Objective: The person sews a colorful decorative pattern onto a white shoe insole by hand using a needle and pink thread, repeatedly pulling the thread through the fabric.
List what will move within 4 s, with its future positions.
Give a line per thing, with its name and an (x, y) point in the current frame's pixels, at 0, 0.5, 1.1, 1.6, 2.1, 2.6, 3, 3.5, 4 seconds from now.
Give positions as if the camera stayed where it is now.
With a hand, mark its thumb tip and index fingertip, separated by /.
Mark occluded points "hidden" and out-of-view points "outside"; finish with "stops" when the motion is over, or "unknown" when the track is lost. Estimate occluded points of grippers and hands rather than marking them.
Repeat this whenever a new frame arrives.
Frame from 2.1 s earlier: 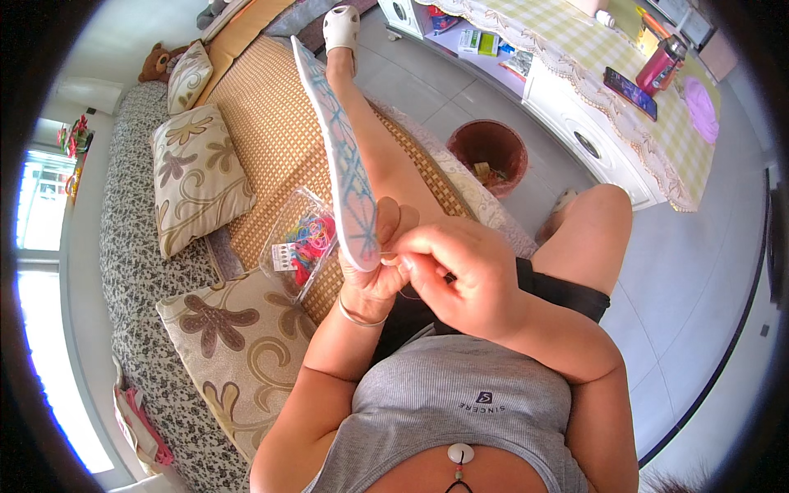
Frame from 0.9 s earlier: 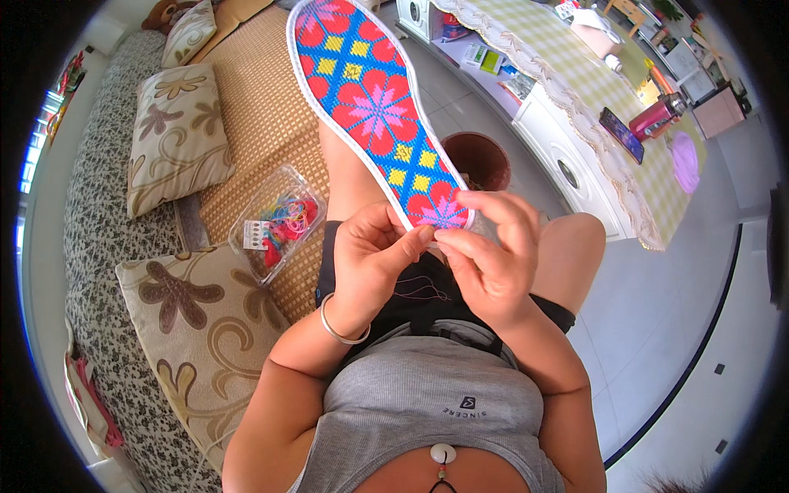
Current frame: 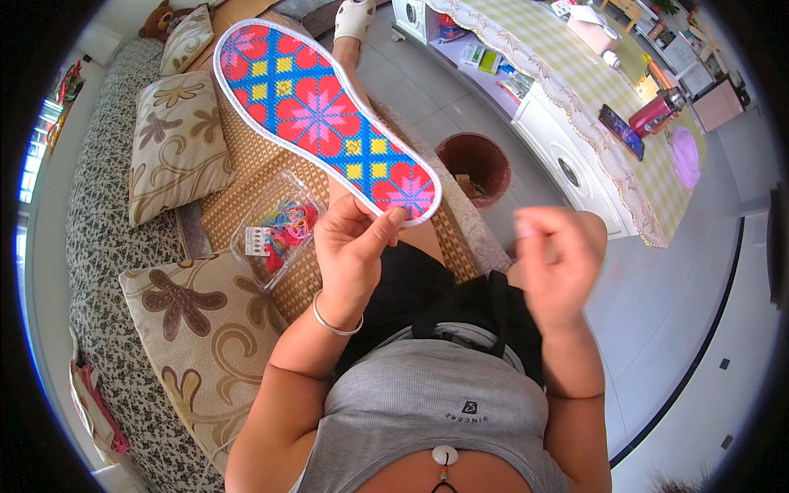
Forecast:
embroidered shoe insole: (324, 123) (335, 125) (348, 133) (331, 129) (361, 125) (282, 119) (351, 112) (326, 168) (332, 168)
needle with pink thread: (514, 219) (437, 232) (436, 237) (444, 244) (491, 181) (682, 279) (510, 220) (378, 269) (378, 273)
left hand: (396, 214)/(387, 212) (407, 226)/(400, 221) (417, 239)/(409, 237) (418, 229)/(417, 219) (411, 228)/(417, 214) (335, 196)/(337, 193) (394, 219)/(398, 211) (389, 279)/(368, 252) (368, 252)/(367, 261)
right hand: (526, 223)/(531, 217) (458, 244)/(457, 234) (451, 251)/(454, 246) (475, 231)/(480, 229) (519, 193)/(513, 181) (694, 280)/(696, 278) (520, 213)/(514, 207) (407, 273)/(402, 264) (404, 277)/(401, 270)

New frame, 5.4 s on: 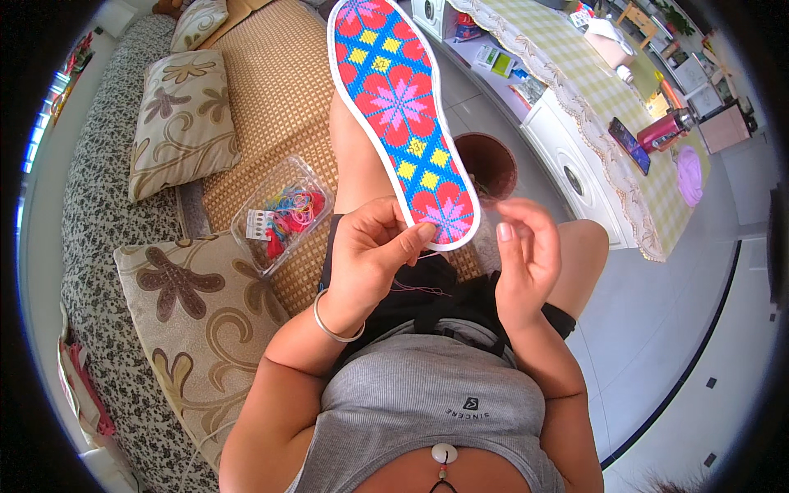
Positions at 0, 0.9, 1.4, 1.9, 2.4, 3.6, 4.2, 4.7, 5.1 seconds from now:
embroidered shoe insole: (402, 117) (416, 121) (268, 103) (396, 106) (400, 113) (395, 113) (321, 103) (375, 105) (382, 137)
needle with pink thread: (440, 234) (450, 236) (737, 315) (465, 232) (461, 232) (472, 256) (663, 251) (581, 221) (407, 246)
left hand: (428, 226)/(429, 225) (439, 226)/(436, 228) (320, 158)/(320, 165) (427, 214)/(427, 209) (429, 219)/(429, 213) (445, 231)/(447, 216) (355, 177)/(363, 176) (404, 191)/(411, 189) (374, 202)/(379, 225)
right hand: (505, 225)/(508, 211) (459, 253)/(464, 245) (747, 319)/(741, 331) (485, 243)/(488, 234) (480, 244)/(481, 231) (484, 234)/(470, 231) (669, 255)/(672, 247) (585, 220)/(586, 210) (431, 252)/(434, 246)

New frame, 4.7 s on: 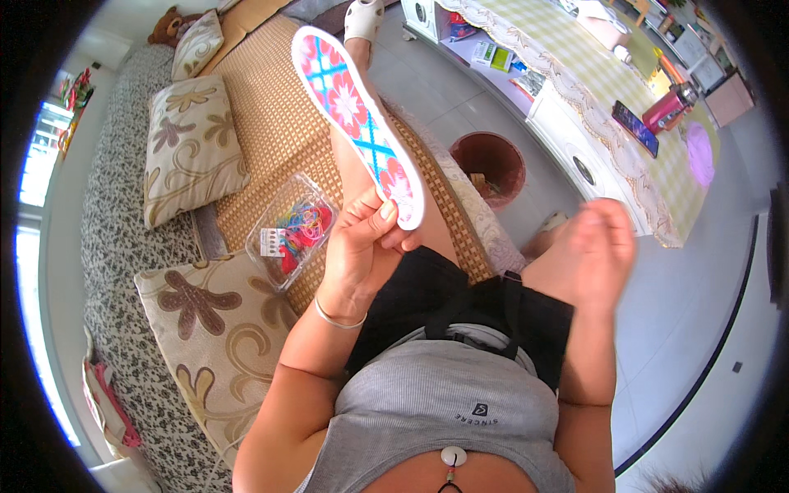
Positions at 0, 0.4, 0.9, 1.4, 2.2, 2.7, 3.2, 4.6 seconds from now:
embroidered shoe insole: (355, 123) (365, 155) (363, 159) (363, 160) (370, 158) (372, 157) (414, 133) (265, 119)
needle with pink thread: (584, 216) (393, 260) (385, 263) (387, 261) (391, 260) (394, 260) (465, 265) (745, 227)
left hand: (392, 205)/(400, 201) (364, 219)/(371, 240) (362, 228)/(369, 241) (368, 243)/(373, 248) (379, 272)/(387, 249) (373, 251)/(384, 248) (437, 238)/(442, 237) (321, 191)/(318, 195)
right hand: (589, 214)/(589, 203) (420, 264)/(419, 259) (407, 269)/(409, 264) (412, 269)/(410, 266) (415, 266)/(416, 264) (421, 262)/(420, 262) (468, 251)/(456, 242) (754, 265)/(753, 261)

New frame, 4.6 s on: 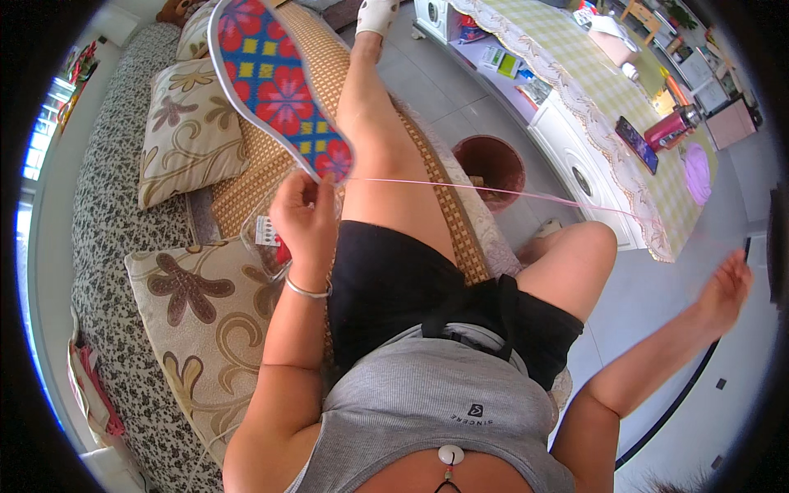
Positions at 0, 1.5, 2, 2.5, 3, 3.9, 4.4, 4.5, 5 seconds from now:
embroidered shoe insole: (284, 96) (363, 126) (369, 127) (368, 127) (372, 125) (376, 128) (370, 132) (379, 129) (356, 120)
needle with pink thread: (738, 253) (453, 242) (456, 244) (456, 246) (457, 246) (459, 248) (453, 244) stops
left hand: (333, 176)/(329, 180) (429, 237)/(424, 232) (434, 239)/(429, 233) (433, 241)/(429, 233) (434, 242)/(431, 236) (437, 241)/(431, 236) (437, 243)/(433, 235) (441, 243)/(437, 232) (434, 232)/(431, 224)
right hand: (744, 289)/(744, 285) (471, 259)/(474, 247) (473, 262)/(478, 248) (472, 262)/(477, 248) (476, 263)/(478, 251) (475, 267)/(479, 252) (466, 262)/(470, 250) (463, 259)/(468, 247) (475, 248)/(482, 242)

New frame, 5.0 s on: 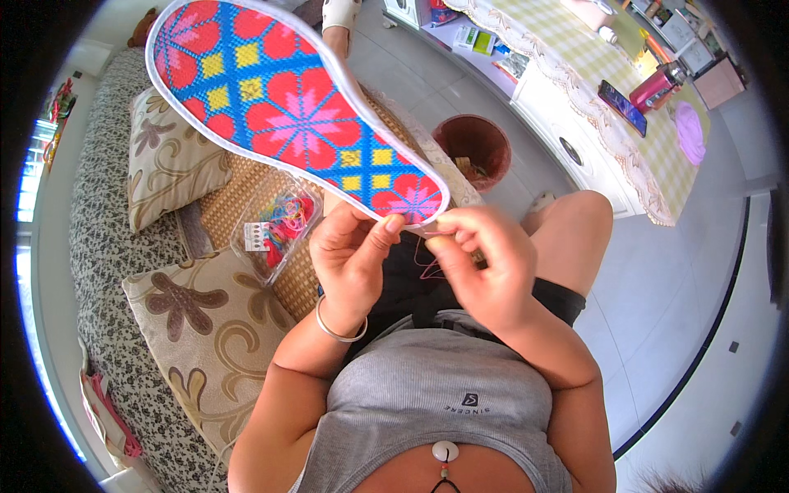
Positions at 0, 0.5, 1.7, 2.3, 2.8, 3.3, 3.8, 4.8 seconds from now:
embroidered shoe insole: (302, 121) (333, 132) (309, 139) (310, 143) (335, 138) (377, 108) (348, 106) (288, 111)
needle with pink thread: (422, 229) (423, 269) (357, 254) (354, 254) (374, 249) (440, 250) (420, 223) (480, 208)
left hand: (399, 220)/(394, 213) (408, 244)/(419, 234) (360, 233)/(346, 236) (356, 266)/(348, 241) (371, 235)/(369, 231) (413, 221)/(416, 220) (405, 219)/(405, 216) (367, 201)/(359, 202)
right hand: (444, 232)/(451, 225) (470, 192)/(465, 199) (385, 255)/(380, 249) (381, 258)/(378, 250) (401, 250)/(396, 240) (447, 234)/(434, 225) (460, 224)/(467, 203) (501, 212)/(503, 200)

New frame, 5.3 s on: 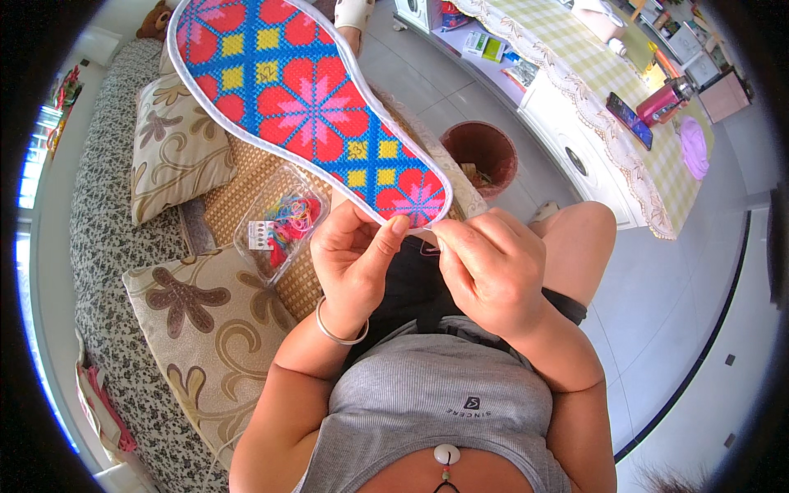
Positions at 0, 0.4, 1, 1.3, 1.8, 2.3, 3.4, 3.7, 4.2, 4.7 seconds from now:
embroidered shoe insole: (317, 113) (324, 115) (320, 114) (318, 125) (288, 130) (294, 136) (315, 159) (305, 134) (317, 130) (332, 121)
needle with pink thread: (424, 229) (426, 233) (431, 233) (427, 232) (428, 233) (430, 239) (438, 242) (435, 243) (443, 262) (565, 176)
left hand: (401, 223)/(397, 216) (404, 230)/(400, 224) (410, 231)/(402, 224) (409, 231)/(402, 224) (405, 231)/(398, 221) (408, 237)/(401, 225) (416, 245)/(405, 239) (411, 236)/(405, 229) (423, 242)/(426, 232) (378, 222)/(386, 225)
right hand: (448, 244)/(446, 228) (449, 251)/(451, 238) (457, 253)/(450, 241) (449, 250)/(444, 236) (446, 257)/(452, 236) (445, 263)/(451, 244) (443, 257)/(453, 255) (449, 251)/(454, 251) (457, 242)/(441, 235) (577, 175)/(577, 171)

